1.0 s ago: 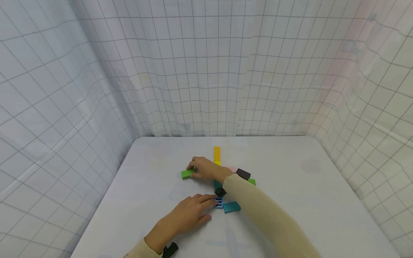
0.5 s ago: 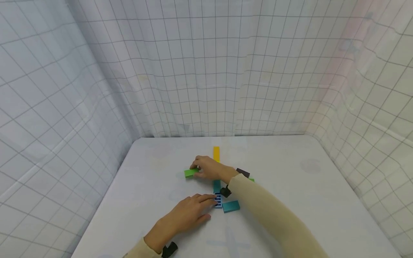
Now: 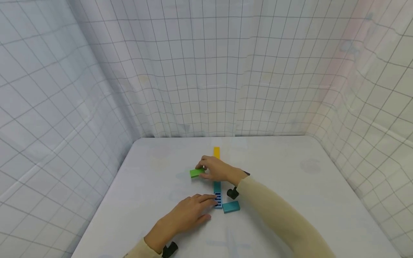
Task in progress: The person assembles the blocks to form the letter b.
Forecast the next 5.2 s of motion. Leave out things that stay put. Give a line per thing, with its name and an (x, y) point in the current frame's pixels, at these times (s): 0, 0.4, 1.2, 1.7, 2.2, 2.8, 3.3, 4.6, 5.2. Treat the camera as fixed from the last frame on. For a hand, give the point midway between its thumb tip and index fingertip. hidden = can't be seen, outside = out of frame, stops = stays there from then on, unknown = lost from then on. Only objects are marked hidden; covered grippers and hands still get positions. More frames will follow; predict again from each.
green rectangular block: (197, 172) (203, 173) (218, 177) (231, 183) (237, 188) (244, 195) (245, 198) stops
right hand: (191, 173) (197, 174) (212, 178) (225, 184) (231, 189) (238, 196) (240, 198) stops

